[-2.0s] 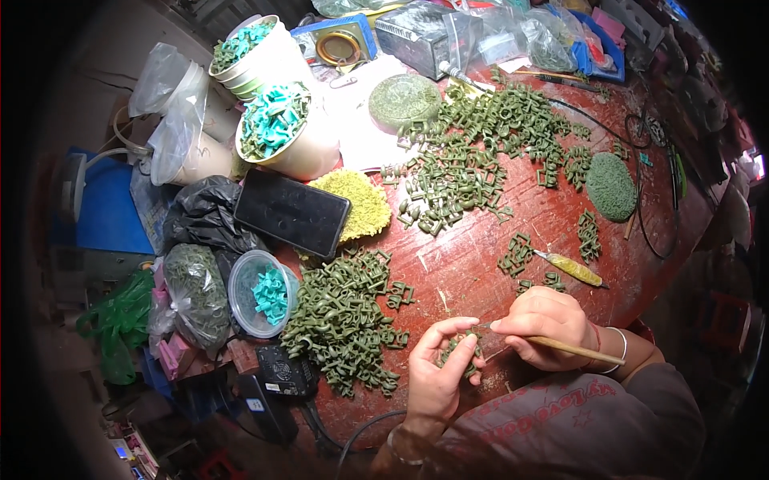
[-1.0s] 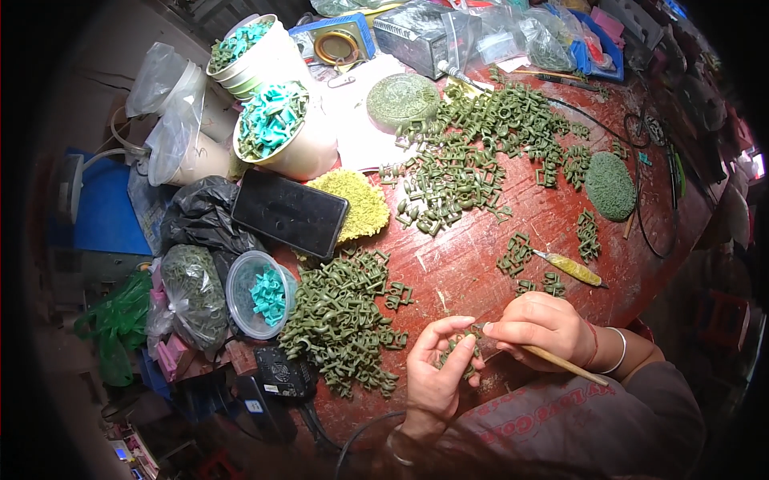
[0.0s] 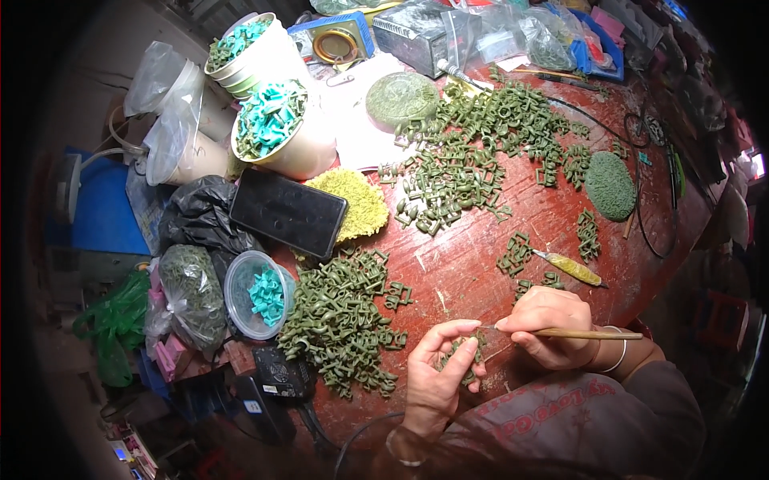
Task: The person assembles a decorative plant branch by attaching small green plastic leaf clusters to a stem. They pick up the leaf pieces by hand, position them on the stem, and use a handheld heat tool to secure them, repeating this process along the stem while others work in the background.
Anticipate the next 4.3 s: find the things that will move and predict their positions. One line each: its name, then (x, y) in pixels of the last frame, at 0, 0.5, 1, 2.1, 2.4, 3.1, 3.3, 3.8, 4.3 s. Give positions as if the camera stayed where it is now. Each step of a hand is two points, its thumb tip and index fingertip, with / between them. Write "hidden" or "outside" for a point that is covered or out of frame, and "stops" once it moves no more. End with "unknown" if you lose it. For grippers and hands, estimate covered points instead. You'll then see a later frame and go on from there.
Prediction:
wooden-handled craft knife: (559, 334) (551, 340) (544, 358) (545, 350) (541, 354) (556, 334) (554, 337) (558, 332) (558, 317)

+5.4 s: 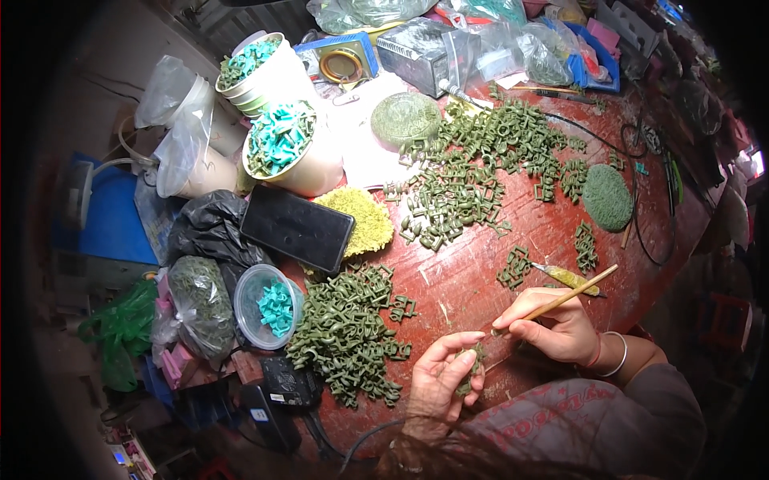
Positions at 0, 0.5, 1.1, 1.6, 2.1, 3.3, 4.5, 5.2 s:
wooden-handled craft knife: (549, 306) (551, 323) (554, 322) (551, 342) (549, 345) (526, 337) (533, 327) (526, 340)
small bunch of green plastic pieces: (467, 367) (466, 365) (465, 366) (457, 369) (456, 370) (465, 363) (472, 352) (466, 361)
left hand: (469, 354)/(478, 336) (466, 352)/(474, 332) (465, 352)/(474, 332) (456, 353)/(472, 333) (451, 354)/(472, 334) (480, 358)/(473, 339) stops
right hand: (512, 330)/(503, 325) (510, 336)/(503, 326) (510, 336)/(503, 327) (504, 350)/(501, 338) (505, 354)/(501, 339) (501, 346)/(491, 325) (505, 329)/(495, 320) (506, 344)/(501, 324)

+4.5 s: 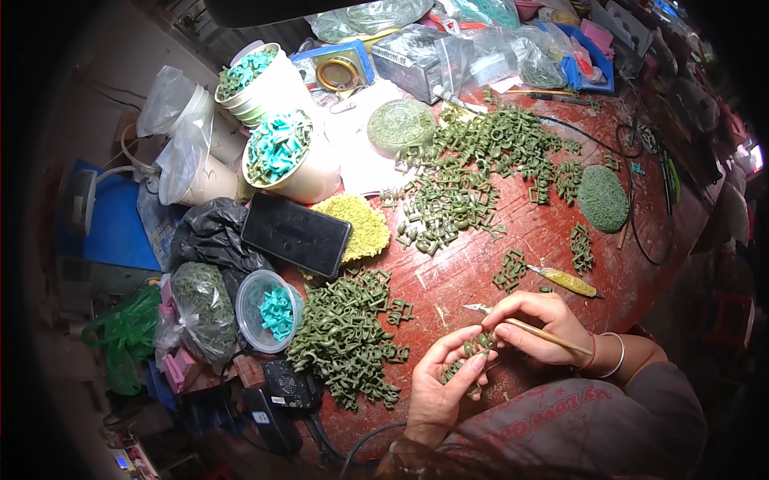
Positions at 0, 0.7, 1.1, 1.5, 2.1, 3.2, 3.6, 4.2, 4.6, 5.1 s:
wooden-handled craft knife: (529, 329) (521, 342) (548, 310) (552, 310) (528, 296) (506, 320) (515, 340) (534, 343) (538, 320) (526, 284)
small bunch of green plastic pieces: (469, 354) (462, 363) (459, 366) (459, 361) (463, 373) (455, 349) (453, 346) (451, 351) (449, 349) (453, 355)
left hand: (480, 357)/(474, 329) (480, 362)/(476, 345) (471, 360)/(471, 348) (475, 359)/(473, 341) (467, 361)/(469, 357) (469, 344)/(457, 330) (455, 343)/(451, 336) (454, 345)/(446, 341) (449, 344)/(444, 326) (451, 350)/(453, 323)
right hand: (500, 332)/(491, 323) (502, 346)/(495, 326) (524, 327)/(510, 324) (527, 323)/(514, 321) (502, 296)/(493, 290) (478, 332)/(475, 324) (498, 342)/(483, 320) (498, 348)/(494, 335) (509, 320)/(498, 317) (511, 287)/(494, 297)

